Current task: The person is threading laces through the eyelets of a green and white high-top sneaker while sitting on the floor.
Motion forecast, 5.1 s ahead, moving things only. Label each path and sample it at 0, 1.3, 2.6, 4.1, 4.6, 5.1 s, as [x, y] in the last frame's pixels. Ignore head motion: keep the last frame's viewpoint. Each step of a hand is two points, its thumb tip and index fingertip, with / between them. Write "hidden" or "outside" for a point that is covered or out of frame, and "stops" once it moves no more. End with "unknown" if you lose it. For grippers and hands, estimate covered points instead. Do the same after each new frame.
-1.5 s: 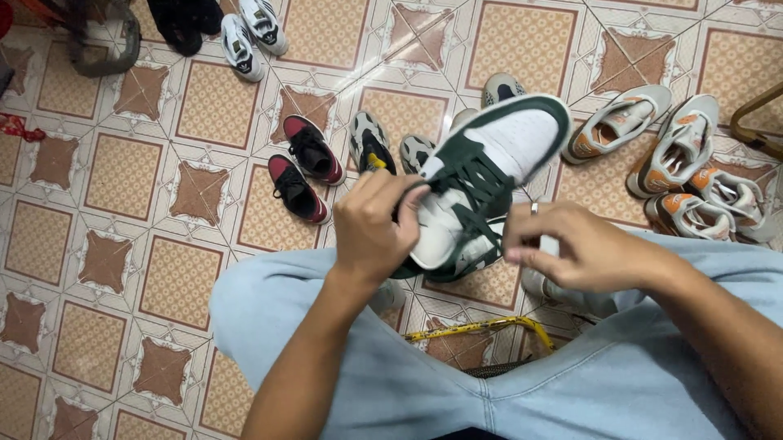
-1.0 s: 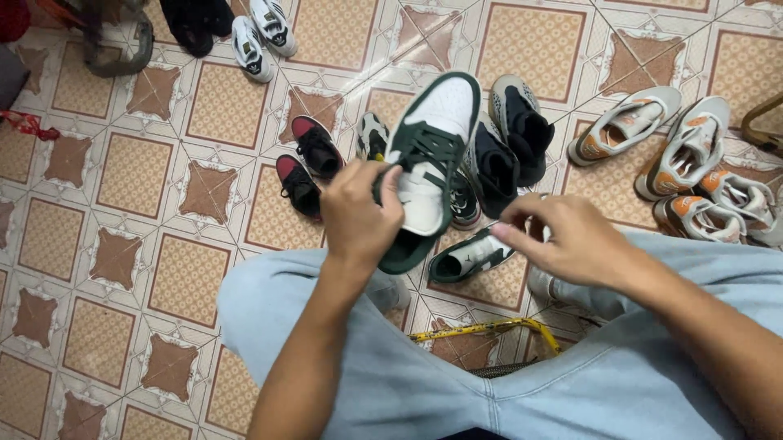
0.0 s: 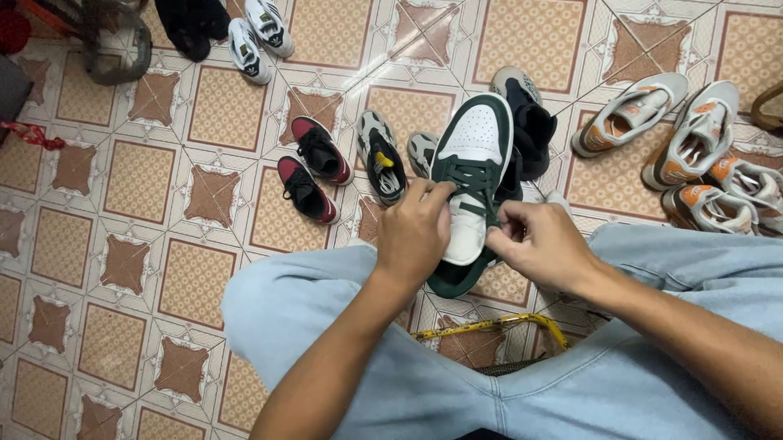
green and white sneaker: [469, 189] [471, 183] [473, 190] [550, 187] [582, 173] [593, 144]
dark green shoelace: [469, 178] [470, 174] [471, 200] [545, 224] [562, 210] [553, 201]
left hand: [440, 204]/[455, 190] [445, 203]/[455, 204] [452, 238]/[444, 259] [451, 339]/[475, 334] [470, 307]/[486, 300] [448, 323]/[452, 319]
right hand: [491, 237]/[507, 240] [523, 202]/[530, 207] [553, 178]/[551, 172] [628, 159]/[624, 143] [666, 145]/[667, 135] [677, 122]/[683, 116]

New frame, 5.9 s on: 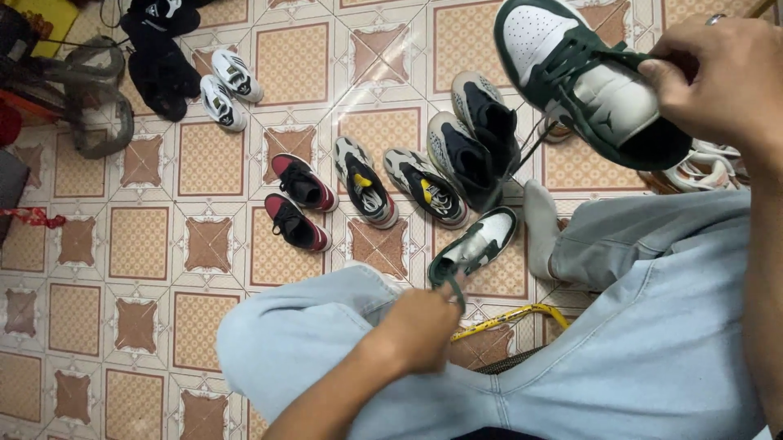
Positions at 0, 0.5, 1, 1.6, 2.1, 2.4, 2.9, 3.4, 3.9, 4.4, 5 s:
green and white sneaker: [587, 81] [491, 141] [443, 208] [444, 207] [437, 197] [442, 207] [440, 210] [444, 200] [460, 187] [480, 159] [489, 149]
dark green shoelace: [520, 159] [475, 132] [426, 196] [424, 200] [416, 195] [426, 206] [429, 211] [437, 202] [445, 197] [475, 210] [477, 203]
left hand: [439, 337]/[445, 308] [404, 215]/[398, 197] [436, 216]/[423, 205] [412, 208]/[416, 219] [397, 223]/[398, 214] [421, 231]/[419, 204] [419, 218]/[428, 211] [435, 243]/[442, 238] [443, 242]/[458, 245] [475, 315]/[476, 311] [497, 314]/[511, 302]
right hand: [666, 66]/[665, 60] [552, 124]/[553, 120] [485, 195]/[494, 200] [486, 188]/[496, 189] [494, 184]/[500, 183] [484, 193]/[497, 201] [484, 191]/[500, 200] [509, 161]/[513, 166] [519, 146]/[524, 147] [541, 117]/[548, 113] [551, 109]/[559, 107]

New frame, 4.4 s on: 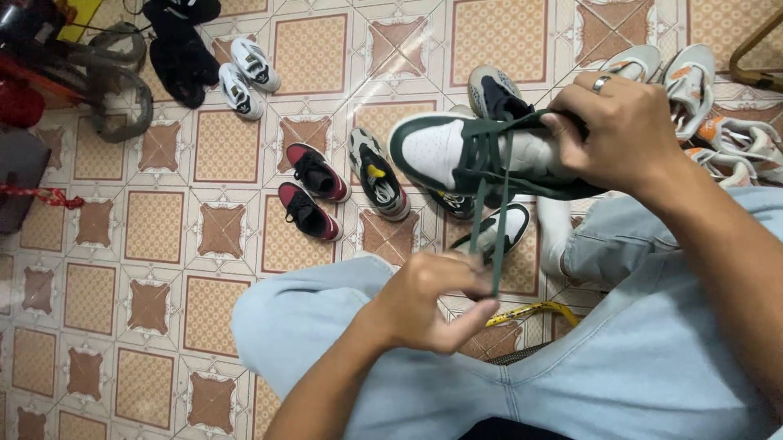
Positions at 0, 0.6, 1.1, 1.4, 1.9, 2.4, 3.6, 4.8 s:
green and white sneaker: [493, 155] [502, 147] [535, 112] [548, 81] [502, 129] [455, 178] [485, 203] [482, 203]
dark green shoelace: [489, 202] [490, 197] [494, 175] [492, 149] [480, 125] [434, 171] [473, 191] [472, 194]
left hand: [486, 305]/[488, 301] [507, 306]/[521, 296] [489, 355]/[497, 352] [511, 380]/[514, 382] [492, 261]/[478, 225] [444, 221]/[439, 223] [464, 229]/[458, 226] [449, 224]/[448, 213]
right hand: [556, 115]/[563, 112] [566, 108]/[574, 106] [603, 75]/[610, 69] [611, 68]/[618, 66] [564, 121]/[567, 122] [490, 192]/[496, 194] [489, 211]/[489, 207] [486, 224]/[485, 212]

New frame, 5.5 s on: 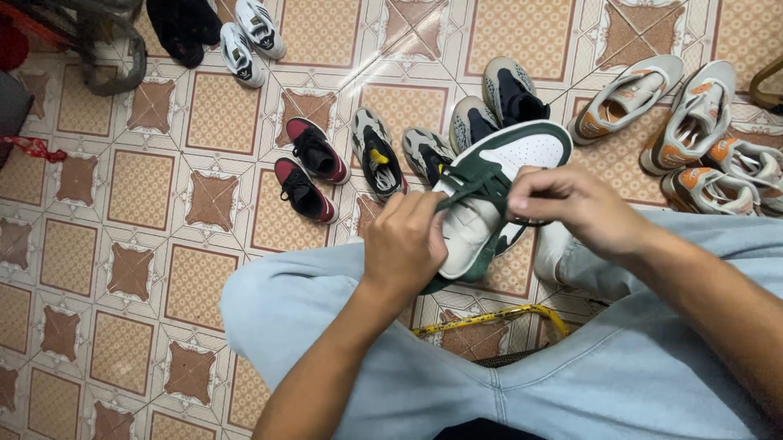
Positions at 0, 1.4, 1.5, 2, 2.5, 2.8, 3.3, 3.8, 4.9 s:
green and white sneaker: [487, 198] [485, 211] [485, 211] [479, 214] [476, 212] [466, 187] [426, 176] [413, 170] [475, 210]
dark green shoelace: [485, 188] [473, 193] [473, 194] [468, 194] [471, 189] [498, 168] [459, 189] [503, 159] [468, 190]
left hand: [440, 208]/[442, 200] [449, 220]/[450, 210] [449, 221]/[450, 210] [447, 223]/[446, 211] [444, 219]/[442, 206] [413, 204]/[419, 187] [373, 190]/[375, 175] [359, 182]/[357, 172] [443, 228]/[443, 218]
right hand: [511, 207]/[510, 224] [503, 202]/[486, 196] [496, 207]/[481, 207] [507, 208]/[488, 207] [500, 191]/[502, 199] [562, 155]/[561, 158] [567, 231]/[568, 236] [742, 161]/[757, 178] [481, 215]/[483, 199]

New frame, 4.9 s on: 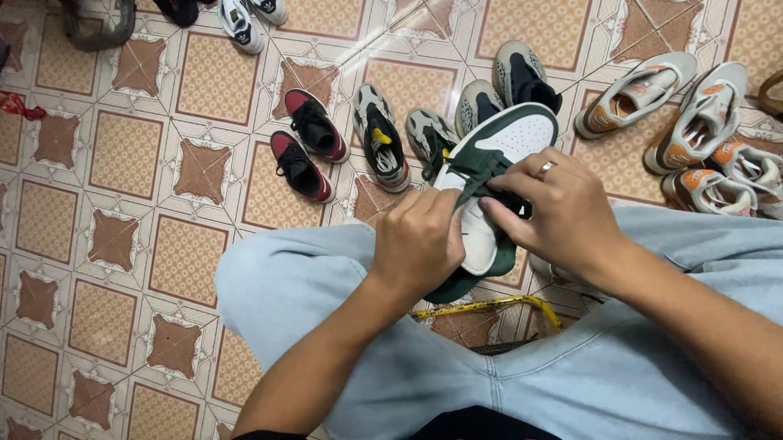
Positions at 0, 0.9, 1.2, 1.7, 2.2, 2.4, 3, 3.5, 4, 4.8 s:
green and white sneaker: [489, 193] [475, 171] [442, 146] [492, 170] [503, 183] [499, 175] [501, 183] [500, 187] [492, 195] [421, 141]
dark green shoelace: [482, 174] [475, 145] [447, 119] [487, 149] [498, 167] [495, 164] [486, 185] [484, 188] [477, 192] [432, 150]
left hand: [455, 210]/[456, 200] [436, 180]/[436, 174] [397, 170]/[401, 152] [438, 191]/[445, 171] [460, 195]/[463, 184] [448, 194]/[458, 182] [493, 214]/[485, 205] [487, 215]/[482, 211] [473, 199]/[472, 208] [417, 160]/[430, 172]
right hand: [493, 200]/[496, 184] [504, 226]/[512, 228] [652, 108]/[659, 113] [524, 185]/[520, 168] [509, 185]/[514, 177] [509, 183]/[512, 178] [504, 197]/[503, 198] [498, 200]/[494, 200] [489, 208]/[486, 196] [479, 190]/[468, 161]

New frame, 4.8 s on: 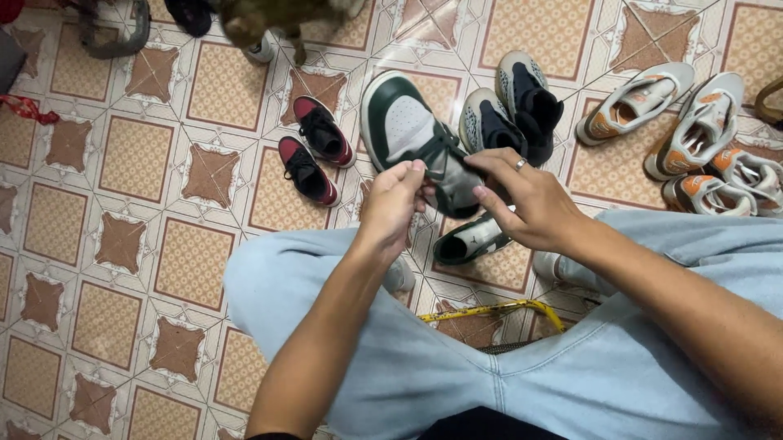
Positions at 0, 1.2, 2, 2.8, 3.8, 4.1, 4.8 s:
green and white sneaker: [422, 143] [484, 185] [527, 230] [496, 239] [516, 241] [512, 238] [505, 232]
dark green shoelace: [433, 152] [475, 190] [532, 211] [502, 244] [552, 210] [524, 224] [515, 232]
left hand: [418, 162]/[431, 174] [480, 231]/[473, 226] [494, 247]/[495, 244] [478, 233]/[482, 236] [484, 252]/[488, 247] [484, 252]/[486, 243] [474, 245]/[479, 241]
right hand: [479, 190]/[468, 162] [490, 198]/[489, 203] [553, 124]/[552, 135] [501, 241]/[509, 236] [693, 88]/[698, 80] [583, 131]/[584, 112] [531, 218]/[530, 218]

